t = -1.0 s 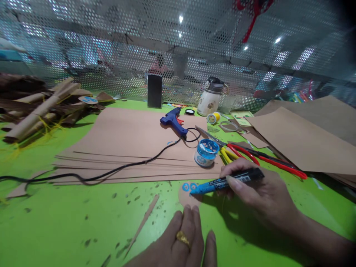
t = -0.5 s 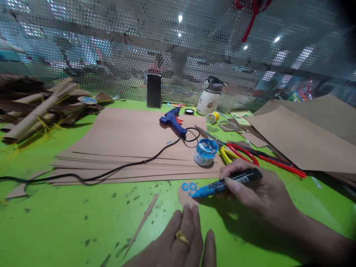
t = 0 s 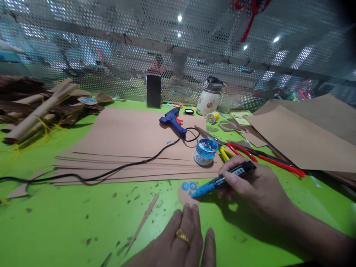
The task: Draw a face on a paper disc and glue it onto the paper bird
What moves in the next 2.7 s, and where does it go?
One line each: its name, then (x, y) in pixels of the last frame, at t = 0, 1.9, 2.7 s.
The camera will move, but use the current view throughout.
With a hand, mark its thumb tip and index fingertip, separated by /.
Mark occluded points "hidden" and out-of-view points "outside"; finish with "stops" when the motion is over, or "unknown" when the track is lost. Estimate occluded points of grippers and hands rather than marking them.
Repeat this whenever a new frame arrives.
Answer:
right hand: (221, 173)/(223, 179) (220, 163)/(223, 175) (219, 165)/(223, 176)

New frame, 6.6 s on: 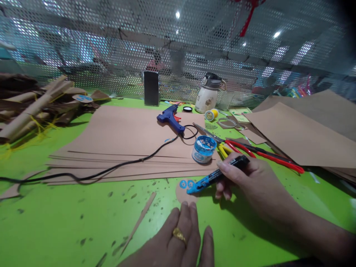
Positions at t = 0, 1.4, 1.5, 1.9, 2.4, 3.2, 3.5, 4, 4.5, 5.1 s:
black marker with blue tip: (218, 175) (236, 154) (239, 148) (239, 146) (251, 132) (220, 133) (221, 132) (223, 130) (226, 130) (246, 135)
left hand: (193, 243)/(208, 231) (195, 261)/(207, 234) (196, 264)/(208, 234) outside/(210, 232) outside/(210, 231) outside/(209, 232) outside/(209, 230) outside/(210, 231) outside/(209, 229) outside/(209, 233)
right hand: (217, 165)/(221, 179) (241, 141)/(233, 147) (246, 136)/(234, 140) (241, 143)/(238, 142) (252, 124)/(254, 129) (214, 126)/(214, 134) (215, 127)/(217, 136) (214, 125)/(218, 139) (219, 125)/(221, 136) (263, 111)/(253, 129)

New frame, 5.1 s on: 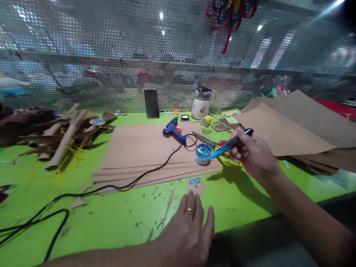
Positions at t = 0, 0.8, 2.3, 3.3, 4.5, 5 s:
black marker with blue tip: (230, 145) (227, 180) (221, 182) stops
right hand: (238, 130)/(234, 140) (222, 175)/(225, 179) (217, 178)/(218, 183) (218, 177)/(221, 183) (218, 179)/(219, 184) (216, 179)/(219, 185)

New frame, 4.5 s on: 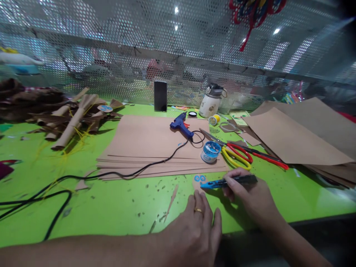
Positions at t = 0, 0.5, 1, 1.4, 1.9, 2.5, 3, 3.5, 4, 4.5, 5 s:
black marker with blue tip: (229, 182) (228, 183) (228, 183) (230, 183) (231, 182) (231, 182) (232, 183) (234, 181) (230, 181) (234, 177) (230, 175)
left hand: (215, 236)/(222, 210) (216, 237)/(222, 209) (215, 237)/(222, 210) (213, 234)/(221, 209) (213, 233)/(221, 209) (211, 230)/(221, 207) (213, 232)/(222, 209) (213, 232)/(221, 208) (213, 232)/(222, 209) (215, 233)/(222, 209) (213, 226)/(220, 210)
right hand: (226, 178)/(226, 183) (224, 178)/(226, 184) (224, 178)/(225, 185) (226, 177)/(227, 185) (227, 177)/(229, 185) (227, 177)/(228, 183) (228, 177)/(229, 184) (231, 174)/(233, 182) (227, 177)/(227, 181) (229, 172)/(232, 177) (224, 170)/(226, 175)

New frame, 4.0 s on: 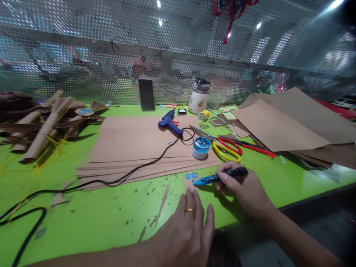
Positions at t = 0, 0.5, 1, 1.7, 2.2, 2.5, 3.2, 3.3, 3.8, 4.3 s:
left hand: (206, 230)/(214, 205) (209, 231)/(214, 205) (206, 224)/(212, 206) (203, 219)/(211, 208) (205, 219)/(211, 209) (204, 218)/(210, 208) (203, 219)/(210, 208) stops
right hand: (217, 172)/(218, 177) (218, 167)/(221, 172) (213, 165)/(216, 170) (214, 171)/(215, 174) (214, 175)/(214, 177) stops

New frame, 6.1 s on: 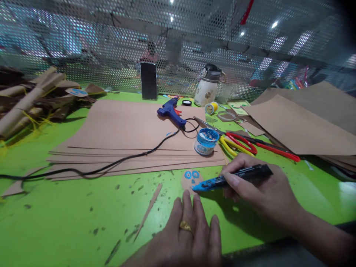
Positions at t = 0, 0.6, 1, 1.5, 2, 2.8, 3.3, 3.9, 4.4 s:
black marker with blue tip: (232, 179) (232, 175) (234, 180) (237, 179) (237, 182) (241, 177) (235, 181) (234, 179) (237, 178)
right hand: (224, 175)/(226, 181) (223, 172)/(226, 178) (226, 179)/(226, 181) (231, 177)/(230, 181) (230, 178)/(229, 183) (232, 173)/(232, 176) (228, 179)/(229, 184) (228, 176)/(228, 181) (230, 176)/(230, 181)

